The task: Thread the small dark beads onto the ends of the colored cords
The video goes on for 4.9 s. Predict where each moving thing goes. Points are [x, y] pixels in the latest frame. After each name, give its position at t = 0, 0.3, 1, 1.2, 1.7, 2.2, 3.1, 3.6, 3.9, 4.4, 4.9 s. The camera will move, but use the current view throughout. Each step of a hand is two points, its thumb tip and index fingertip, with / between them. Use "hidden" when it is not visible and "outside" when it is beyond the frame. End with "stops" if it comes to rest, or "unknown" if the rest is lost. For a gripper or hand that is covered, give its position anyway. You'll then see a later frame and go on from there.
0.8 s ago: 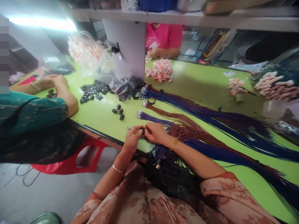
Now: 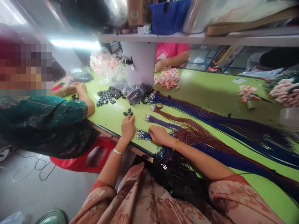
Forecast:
small black connector bead: [131, 114] [134, 119] [143, 129] [144, 129] [146, 130] [145, 130] [149, 128] stops
blue cord with metal tip: hidden hidden [148, 131] [148, 131] [149, 134] [151, 134] [154, 135] hidden hidden hidden [156, 135]
purple cord with metal tip: hidden hidden hidden hidden hidden [156, 119] [151, 120] [153, 129] [153, 129] [153, 130] hidden
left hand: [133, 122]/[137, 118] [131, 125]/[132, 123] [143, 129]/[144, 125] [144, 129]/[144, 126] [148, 129]/[145, 127] [147, 129]/[144, 127] [149, 128]/[148, 125] [149, 128]/[149, 125] [150, 128]/[149, 125] stops
right hand: [151, 132]/[151, 134] [152, 130]/[152, 131] [150, 131]/[152, 134] [150, 131]/[152, 134] [150, 131]/[153, 134] [157, 121]/[157, 121] [152, 121]/[152, 123] [154, 129]/[156, 132] [153, 130]/[157, 133] [154, 131]/[154, 133] [161, 107]/[161, 107]

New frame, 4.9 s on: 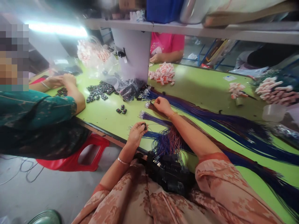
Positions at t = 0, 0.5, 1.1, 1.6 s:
brown cord with metal tip: [153, 103] [148, 121] [148, 126] [149, 127]
right hand: [155, 103]/[155, 104] [149, 123]/[150, 125] [149, 125]/[152, 128] [149, 127]/[150, 129]

